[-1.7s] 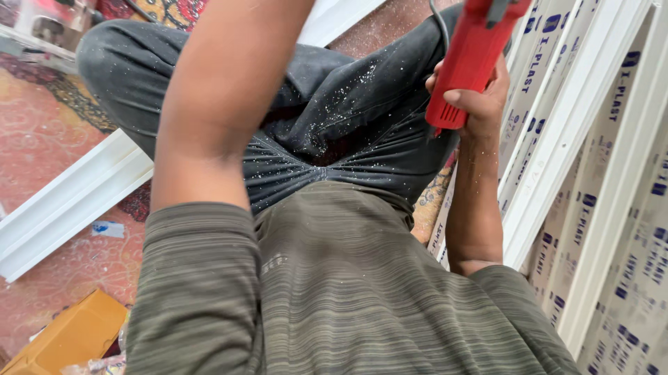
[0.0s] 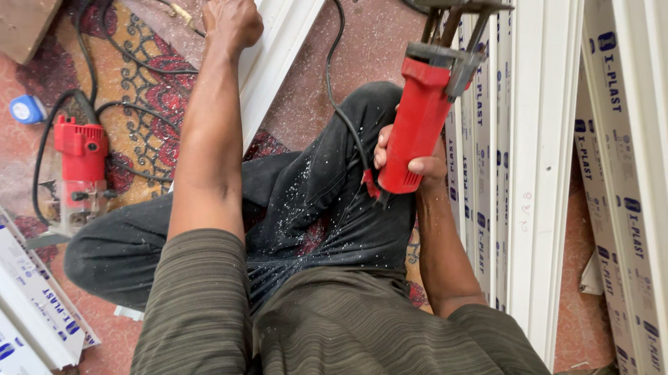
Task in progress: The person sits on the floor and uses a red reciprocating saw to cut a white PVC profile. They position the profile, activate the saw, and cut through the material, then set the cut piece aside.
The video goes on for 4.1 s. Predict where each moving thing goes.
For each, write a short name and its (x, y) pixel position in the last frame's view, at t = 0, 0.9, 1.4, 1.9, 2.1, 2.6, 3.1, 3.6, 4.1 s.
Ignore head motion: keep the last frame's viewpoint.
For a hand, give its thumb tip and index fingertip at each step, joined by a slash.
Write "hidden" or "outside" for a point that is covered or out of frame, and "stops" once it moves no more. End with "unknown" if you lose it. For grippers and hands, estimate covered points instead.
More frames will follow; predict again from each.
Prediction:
red power tool with metal guide: (428, 92) (424, 95) (430, 130) (395, 156) (381, 187) (401, 200) (392, 225) (320, 192) (228, 205)
long white PVC profile: (261, 73) (261, 73) (237, 136) (233, 148) (235, 145) (240, 136) (239, 139) (245, 144) (279, 106)
left hand: (248, 9)/(247, 7) (78, 281)/(71, 269) (187, 301)/(135, 290) (189, 295)/(145, 293) (192, 284)/(151, 284) (190, 249)/(174, 249) (204, 241)/(196, 239) (199, 262)/(195, 259) (206, 271)/(207, 267)
right hand: (414, 163)/(399, 107) (425, 157)/(408, 110) (438, 150)/(412, 125) (397, 189)/(384, 157) (382, 211)/(372, 178) (402, 225)/(386, 196) (387, 249)/(377, 206) (337, 248)/(328, 193) (262, 241)/(237, 188)

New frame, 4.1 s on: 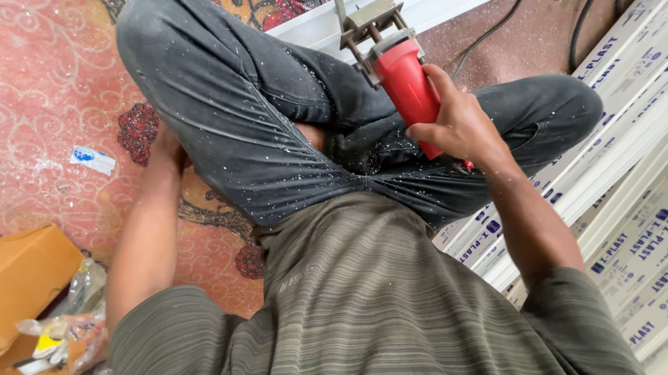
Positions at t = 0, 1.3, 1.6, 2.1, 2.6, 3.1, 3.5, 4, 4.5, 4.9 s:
red power tool with metal guide: (402, 71) (355, 25) (359, 32) (362, 27) (366, 20) (359, 19) (363, 23) (362, 17) (367, 29) (367, 30)
long white PVC profile: (423, 12) outside stops
left hand: (197, 111)/(197, 107) (369, 71)/(393, 22) (388, 64)/(407, 26) (386, 57)/(420, 20) (382, 71)/(425, 8) (377, 64)/(410, 2) (388, 57)/(409, 20) (390, 46)/(416, 7) (387, 63)/(409, 32) (388, 62)/(405, 34)
right hand: (412, 133)/(428, 63) (370, 104)/(384, 45) (365, 128)/(392, 50) (381, 109)/(394, 44) (382, 100)/(394, 40) (381, 96)/(391, 40) (378, 111)/(407, 47) (378, 99)/(402, 54) (421, 129)/(413, 62) (420, 130)/(414, 64)

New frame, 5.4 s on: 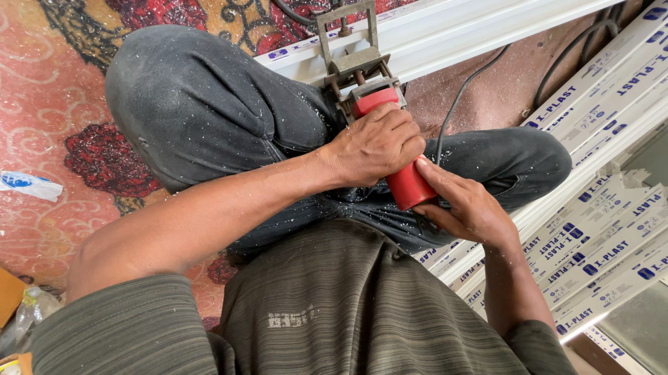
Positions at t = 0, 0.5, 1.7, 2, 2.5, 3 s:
left hand: (403, 153)/(412, 146) (407, 150)/(438, 130) (381, 159)/(427, 139) (381, 159)/(425, 139) (383, 157)/(428, 138) (391, 160)/(413, 148)
right hand: (415, 214)/(420, 158) (382, 200)/(412, 150) (412, 213)/(410, 157) (413, 210)/(409, 156) (412, 211)/(411, 158) (417, 215)/(420, 163)

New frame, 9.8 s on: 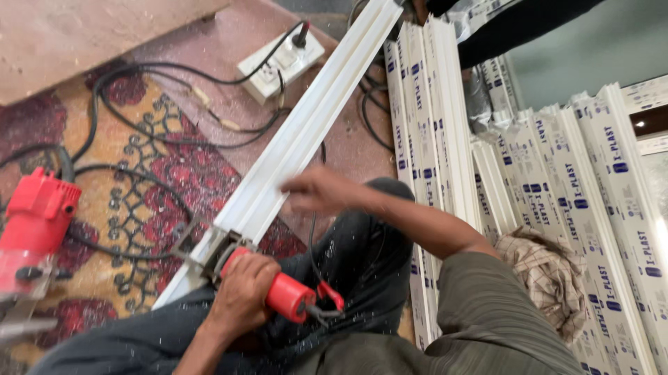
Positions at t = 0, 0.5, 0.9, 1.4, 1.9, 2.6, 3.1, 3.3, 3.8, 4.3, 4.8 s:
left hand: (272, 292)/(277, 268) (289, 293)/(288, 279) (289, 290)/(289, 277) (290, 289)/(290, 274) (291, 288)/(290, 273) (289, 289)/(291, 271) (278, 273)/(277, 255) (280, 272)/(276, 257) (287, 278)/(277, 247) (289, 278)/(282, 255) (293, 283)/(282, 256)
right hand: (288, 209)/(278, 187) (321, 318)/(304, 279) (336, 303)/(308, 277) (338, 299)/(311, 268) (333, 309)/(306, 273) (331, 313)/(305, 272) (304, 310)/(295, 254) (300, 308)/(291, 255) (292, 307)/(280, 269) (292, 308)/(281, 271) (293, 307)/(286, 273)

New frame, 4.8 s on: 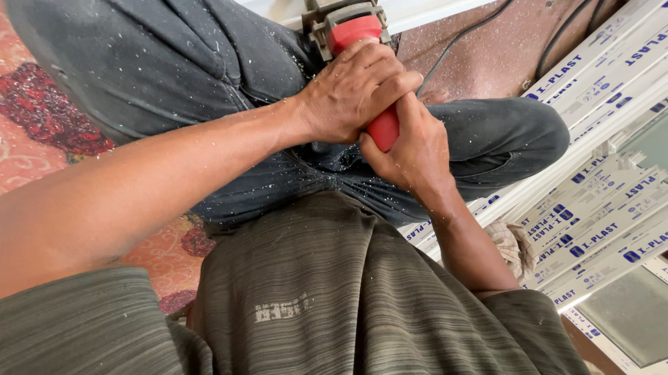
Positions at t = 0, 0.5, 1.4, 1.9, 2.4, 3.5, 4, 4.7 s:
red power tool with metal guide: (358, 44) (363, 48) (375, 85) (388, 107) (397, 113) (398, 118) (381, 124) (378, 127)
left hand: (379, 110)/(418, 78) (380, 111)/(418, 89) (381, 114)/(420, 88) (388, 114)/(427, 90) (391, 114)/(432, 87) (393, 110)/(428, 84) (380, 117)/(411, 90) (378, 123)/(406, 91)
right hand: (364, 133)/(389, 96) (369, 132)/(395, 98) (374, 131)/(400, 91) (379, 129)/(404, 89) (385, 126)/(406, 88) (384, 128)/(404, 103) (366, 136)/(386, 112) (363, 142)/(381, 109)

